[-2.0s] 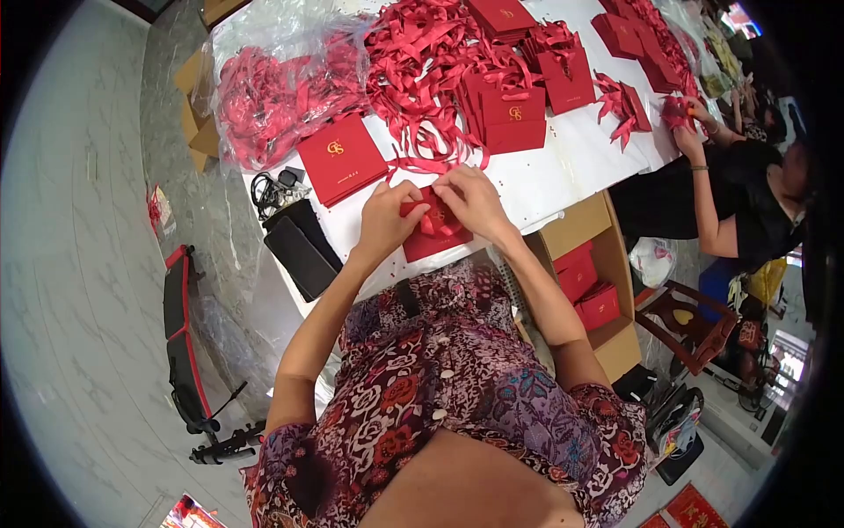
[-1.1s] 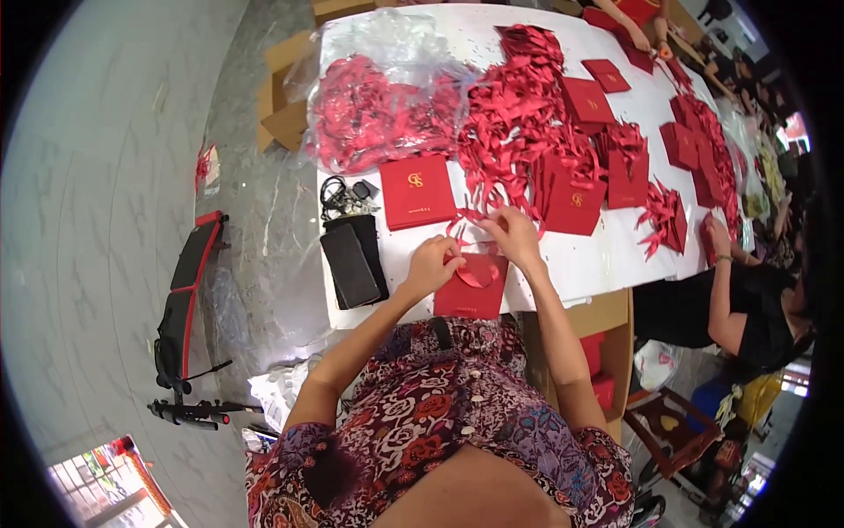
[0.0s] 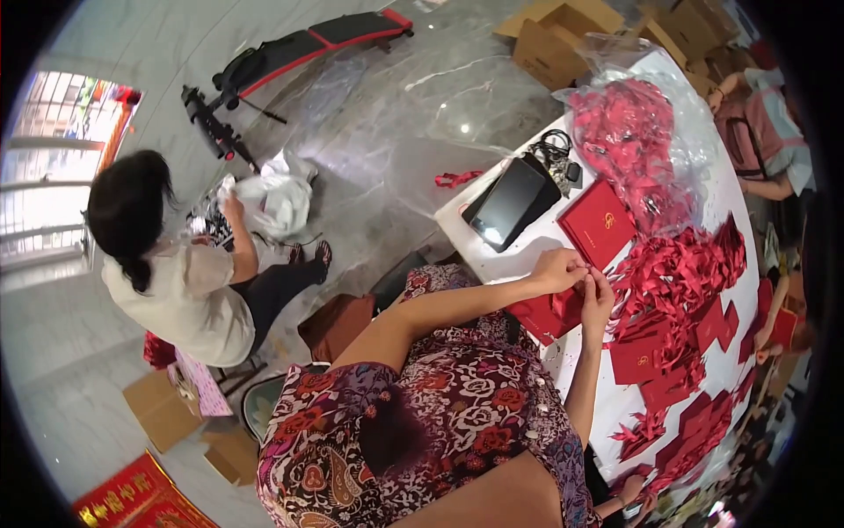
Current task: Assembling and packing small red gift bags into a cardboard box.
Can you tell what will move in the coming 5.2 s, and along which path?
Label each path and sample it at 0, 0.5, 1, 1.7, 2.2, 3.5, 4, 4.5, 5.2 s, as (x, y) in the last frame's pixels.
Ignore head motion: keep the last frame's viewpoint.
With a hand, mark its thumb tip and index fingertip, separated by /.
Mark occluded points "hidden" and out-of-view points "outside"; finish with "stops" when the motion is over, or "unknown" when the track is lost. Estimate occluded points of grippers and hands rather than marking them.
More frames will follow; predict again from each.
red gift bag with gold logo: (547, 312) (557, 310) (586, 304) (557, 272) (535, 278) (534, 279) (528, 283) (535, 284) (539, 279)
red satin ribbon: (570, 301) (574, 303) (616, 310) (611, 262) hidden hidden hidden hidden hidden
red satin ribbon: hidden hidden hidden (595, 311) (596, 298) (555, 303) (547, 302) (555, 301) (573, 299)
left hand: (584, 273)/(579, 270) (596, 278)/(592, 279) (579, 313)/(598, 274) (542, 282)/(562, 269) (516, 301)/(544, 283) (544, 268)/(551, 249) (552, 268)/(554, 258) (552, 271)/(557, 266) (553, 282)/(560, 276)
right hand: (589, 276)/(586, 268) (604, 277)/(597, 266) (645, 306)/(643, 295) (635, 275)/(629, 265) (579, 306)/(584, 306) (566, 291)/(565, 286) (558, 281)/(562, 285) (563, 285)/(566, 287) (569, 285)/(566, 290)

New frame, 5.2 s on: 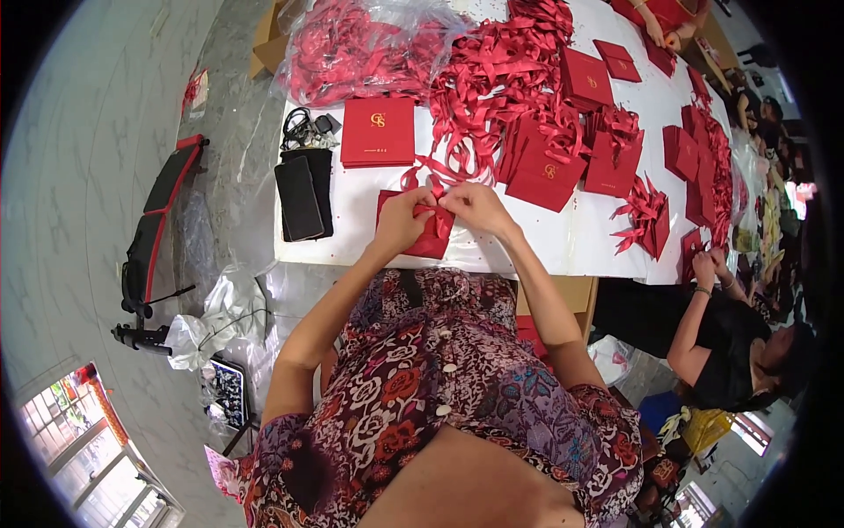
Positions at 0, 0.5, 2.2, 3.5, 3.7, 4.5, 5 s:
red gift bag with gold logo: (417, 226) (430, 229) (437, 233) (450, 231) (447, 235) (434, 234) (433, 231)
red satin ribbon: (440, 218) (448, 217) (439, 233) (456, 249) (453, 252) (437, 232) (436, 230)
left hand: (429, 215)/(428, 205) (447, 213)/(447, 206) (414, 205)/(419, 203) (434, 213)/(435, 206) (433, 215)/(437, 208) (420, 197)/(417, 192) (430, 184)/(425, 177)
right hand: (444, 201)/(449, 207) (461, 175)/(459, 178) (438, 217)/(441, 214) (441, 204)/(440, 208) (442, 209)/(436, 211) (476, 164)/(472, 169) (456, 192)/(463, 194)

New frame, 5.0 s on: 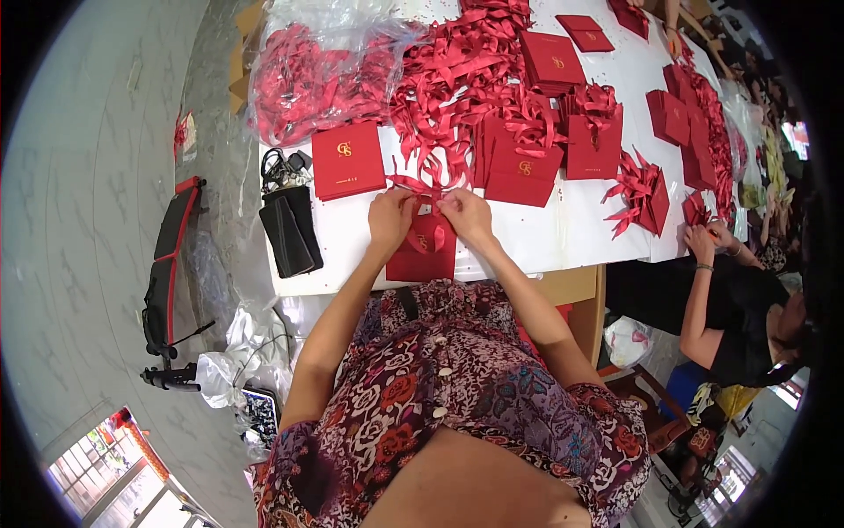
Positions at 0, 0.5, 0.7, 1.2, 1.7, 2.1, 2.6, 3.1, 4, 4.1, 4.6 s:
red gift bag with gold logo: (422, 246) (433, 244) (439, 245) (467, 244) (500, 134) (481, 141) (479, 131) (498, 125) stops
red satin ribbon: (425, 244) (436, 246) (443, 255) (486, 245) (542, 150) stops
stack of red gift bags: hidden hidden hidden hidden hidden (540, 402) (540, 402) (540, 402) (505, 382) stops
open cardboard box: (571, 313) (571, 313) (571, 313) (571, 313) (571, 313) (571, 313) (571, 313) (571, 313) (536, 343) (536, 343) (549, 345)
left hand: (414, 201)/(408, 194) (433, 199)/(434, 197) (442, 204)/(442, 196) (459, 234)/(459, 190) (488, 126)/(474, 93) (473, 131)/(444, 111) (469, 122)/(446, 102) (491, 301)/(510, 295) (466, 282)/(485, 252) (465, 282)/(485, 252) (486, 287)/(515, 265)
right hand: (440, 203)/(448, 204) (438, 204)/(441, 201) (448, 198)/(449, 197) (517, 176)/(510, 178) (529, 182)/(548, 174) (495, 192)/(525, 181) (519, 325)/(518, 328) (499, 297)/(499, 301) (505, 364)/(521, 354) (503, 368)/(522, 357) (492, 376)/(519, 356)

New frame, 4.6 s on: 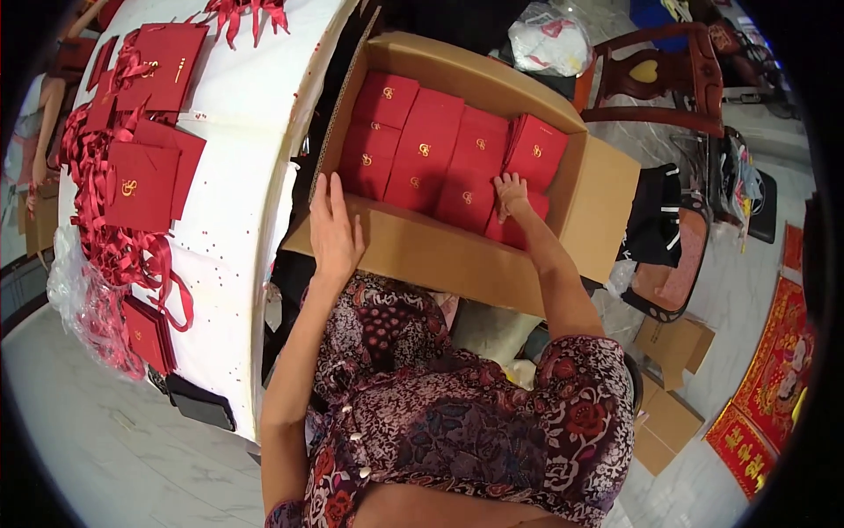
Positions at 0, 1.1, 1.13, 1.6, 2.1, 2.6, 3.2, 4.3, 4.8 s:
stack of red gift bags: (516, 216) (503, 152) (489, 145) (120, 295) (156, 288) (137, 276) (48, 236) (161, 26) (159, 26)
open cardboard box: (459, 172) (449, 147) stops
left hand: (355, 217)/(332, 176) (372, 199)/(339, 159) (370, 198)/(331, 158) (197, 247)/(132, 254) (225, 266)/(171, 269) (168, 261)/(142, 257) (106, 240)/(89, 222) (192, 259)/(171, 247) (186, 253)/(169, 242)
right hand: (504, 222)/(497, 179) (505, 146)/(501, 110) (497, 135)/(487, 101) (193, 208)/(173, 167) (217, 242)/(190, 208) (186, 229)/(180, 205) (80, 168)/(91, 179) (170, 10)/(179, 7) outside

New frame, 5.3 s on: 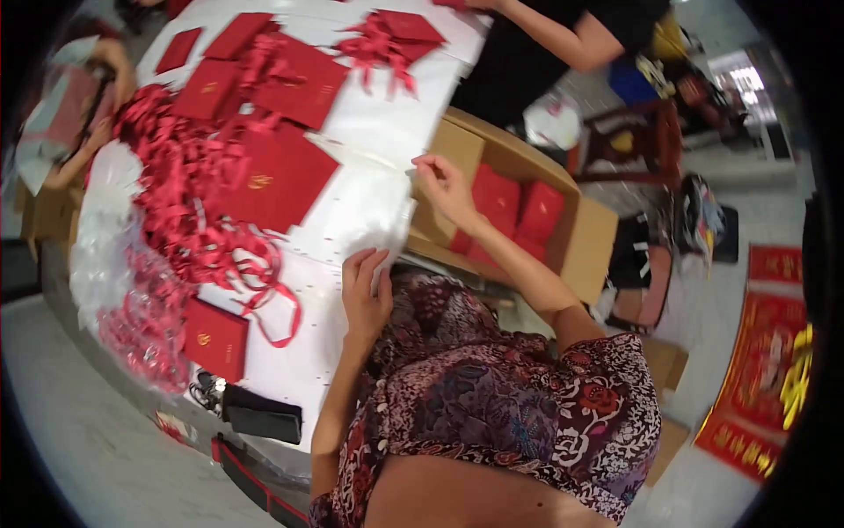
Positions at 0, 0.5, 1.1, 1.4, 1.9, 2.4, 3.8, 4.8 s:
stack of red gift bags: (541, 211) (541, 211) (537, 197) (535, 194) (538, 192) (538, 193) (301, 338) (322, 363)
open cardboard box: (508, 218) (496, 218) (499, 220) (498, 216) (498, 218) (496, 217) (484, 211) (484, 211)
left hand: (382, 271)/(381, 251) (470, 285)/(469, 267) (468, 294)/(466, 278) (466, 291)/(465, 274) (465, 288)/(463, 272) (463, 283)/(462, 268) (304, 322)/(262, 325) (278, 336)/(266, 322)
right hand: (420, 168)/(414, 166) (488, 258)/(486, 257) (505, 202)/(501, 195) (504, 204)/(499, 196) (513, 201)/(509, 191) (521, 199)/(518, 195) (297, 292)/(283, 266) (341, 333)/(317, 341)

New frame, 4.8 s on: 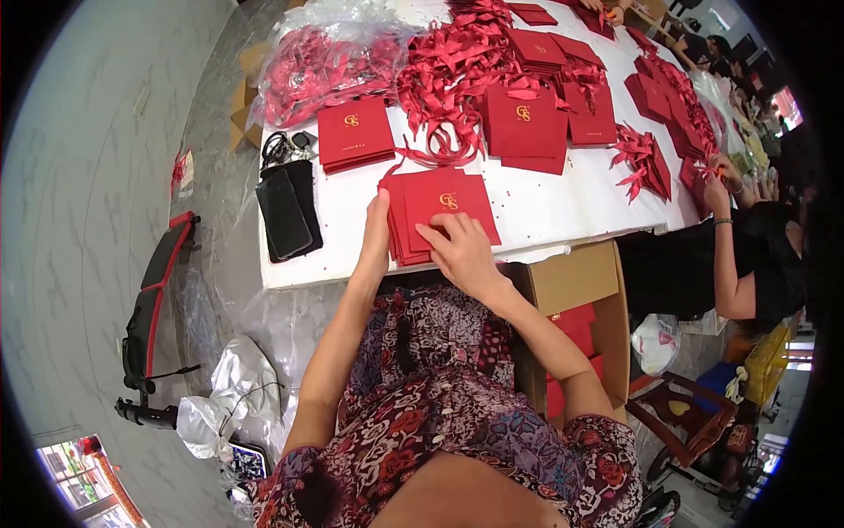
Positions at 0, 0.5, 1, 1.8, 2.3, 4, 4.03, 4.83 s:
stack of red gift bags: (439, 214) (434, 202) (420, 213) (375, 151) (329, 119) (334, 126) stops
red gift bag with gold logo: (451, 211) (441, 207) (422, 231) (371, 148) (322, 119) (315, 133) (317, 138) (373, 253)
red satin ribbon: hidden hidden hidden hidden (394, 197) (393, 209) (398, 218) (496, 208)
left hand: (394, 194)/(385, 188) (416, 207)/(383, 174) (419, 245)/(377, 189) (361, 176)/(343, 161) (315, 133)/(312, 139) (285, 151)/(288, 142) (286, 157)/(289, 146) (348, 274)/(344, 261)
right hand: (436, 248)/(424, 224) (455, 206)/(473, 174) (427, 235)/(454, 185) (408, 175)/(417, 151) (423, 207)/(420, 191) (418, 219)/(420, 207) (421, 230)/(423, 219) (412, 216)/(420, 208)

